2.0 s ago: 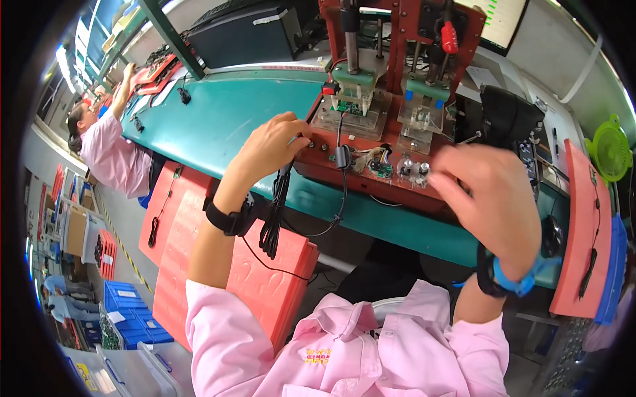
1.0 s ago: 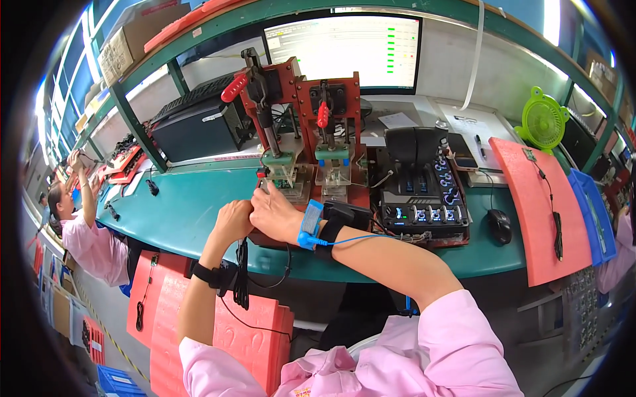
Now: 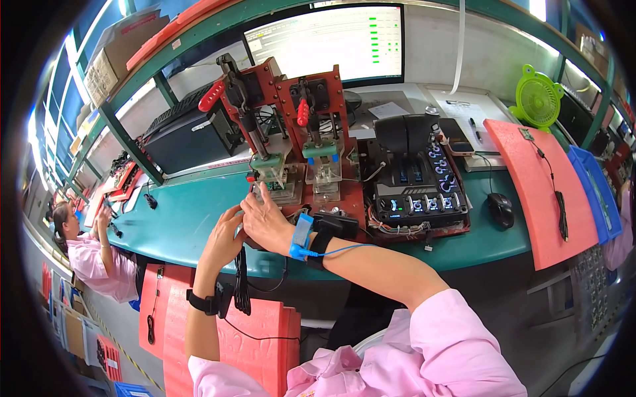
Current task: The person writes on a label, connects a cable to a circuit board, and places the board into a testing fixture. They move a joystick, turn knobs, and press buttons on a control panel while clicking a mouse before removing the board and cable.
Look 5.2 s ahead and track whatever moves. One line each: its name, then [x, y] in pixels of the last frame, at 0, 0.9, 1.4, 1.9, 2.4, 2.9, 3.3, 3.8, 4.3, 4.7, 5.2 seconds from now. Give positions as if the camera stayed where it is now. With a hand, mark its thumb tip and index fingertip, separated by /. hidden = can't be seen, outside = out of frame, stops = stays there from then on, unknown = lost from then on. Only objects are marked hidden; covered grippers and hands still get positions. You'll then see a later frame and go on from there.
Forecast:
left hand: [244, 234]/[248, 220] [269, 231]/[274, 208] [262, 243]/[273, 224] [298, 236]/[300, 214] [294, 223]/[291, 220] [296, 233]/[291, 226] [297, 235]/[291, 217] [291, 239]/[279, 217] [304, 244]/[290, 211] [332, 250]/[319, 211] [343, 246]/[324, 205]
right hand: [253, 228]/[255, 218] [281, 275]/[277, 253] [287, 257]/[284, 222] [334, 281]/[331, 263] [348, 293]/[345, 287] [348, 298]/[345, 294] [346, 293]/[346, 289] [310, 257]/[309, 227] [324, 266]/[319, 231] [355, 281]/[354, 275] [356, 282]/[356, 279]

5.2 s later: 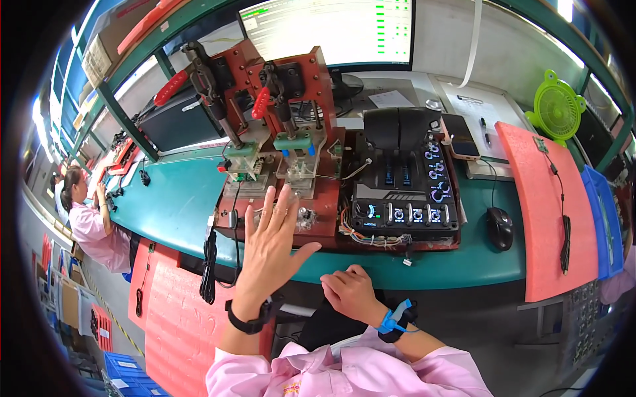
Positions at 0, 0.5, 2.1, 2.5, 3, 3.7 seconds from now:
left hand: [312, 246]/[295, 200] [316, 247]/[300, 208] [328, 259]/[316, 268] [328, 260]/[317, 269] stops
right hand: [327, 283]/[326, 280] [327, 285]/[326, 281] [380, 212]/[382, 208] [393, 213]/[397, 207] [425, 208]/[429, 206] [445, 196]/[450, 194]

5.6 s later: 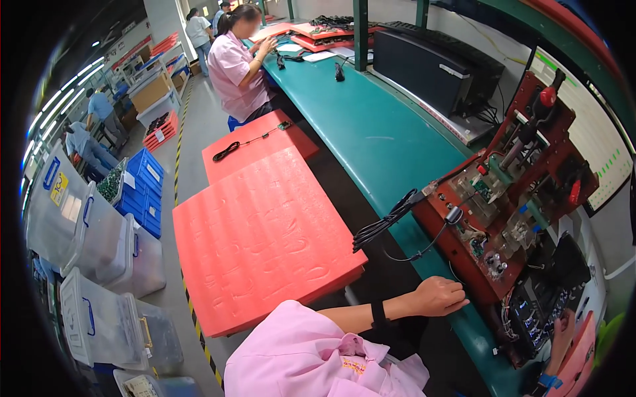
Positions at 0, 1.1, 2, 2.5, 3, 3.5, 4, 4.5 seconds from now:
black throttle lever: [562, 266] [562, 266] [561, 255] [559, 253] [566, 262] [559, 249] [570, 253] [547, 248]
left hand: [466, 301]/[451, 300] [453, 299]/[441, 299] [452, 297]/[440, 298] unknown
right hand: [557, 323]/[561, 319] [563, 296]/[563, 297] [562, 219]/[563, 231] [563, 218]/[564, 232] [528, 281]/[559, 255] [570, 225]/[581, 224] [539, 294]/[574, 275] [549, 218]/[557, 226]

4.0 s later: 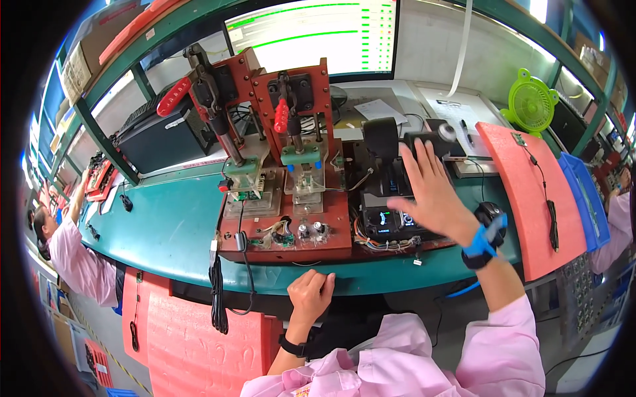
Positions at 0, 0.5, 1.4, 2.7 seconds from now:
black throttle lever: [381, 134] [370, 148] [377, 141] [378, 131]
black throttle lever with side knob: [424, 143] [413, 127] stops
right hand: [392, 193]/[407, 141] [344, 129]/[362, 122] [352, 113]/[363, 119] [476, 202]/[483, 190]

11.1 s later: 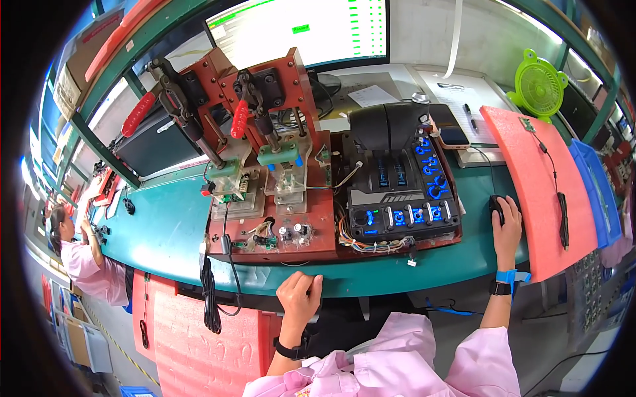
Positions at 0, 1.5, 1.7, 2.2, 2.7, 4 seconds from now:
green circuit board: [229, 197] [229, 197] [229, 197] [229, 197] [229, 197] outside
bundled black USB cable: [210, 300] [280, 323] [288, 334] [312, 333] [309, 334] [284, 359]
red-handled toggle clamp lever: [139, 113] [139, 113] [153, 104] [162, 26] hidden hidden
left hand: [320, 275]/[312, 287] [155, 133]/[128, 106] [168, 93]/[171, 82] outside/[172, 5] [166, 175]/[156, 178] outside

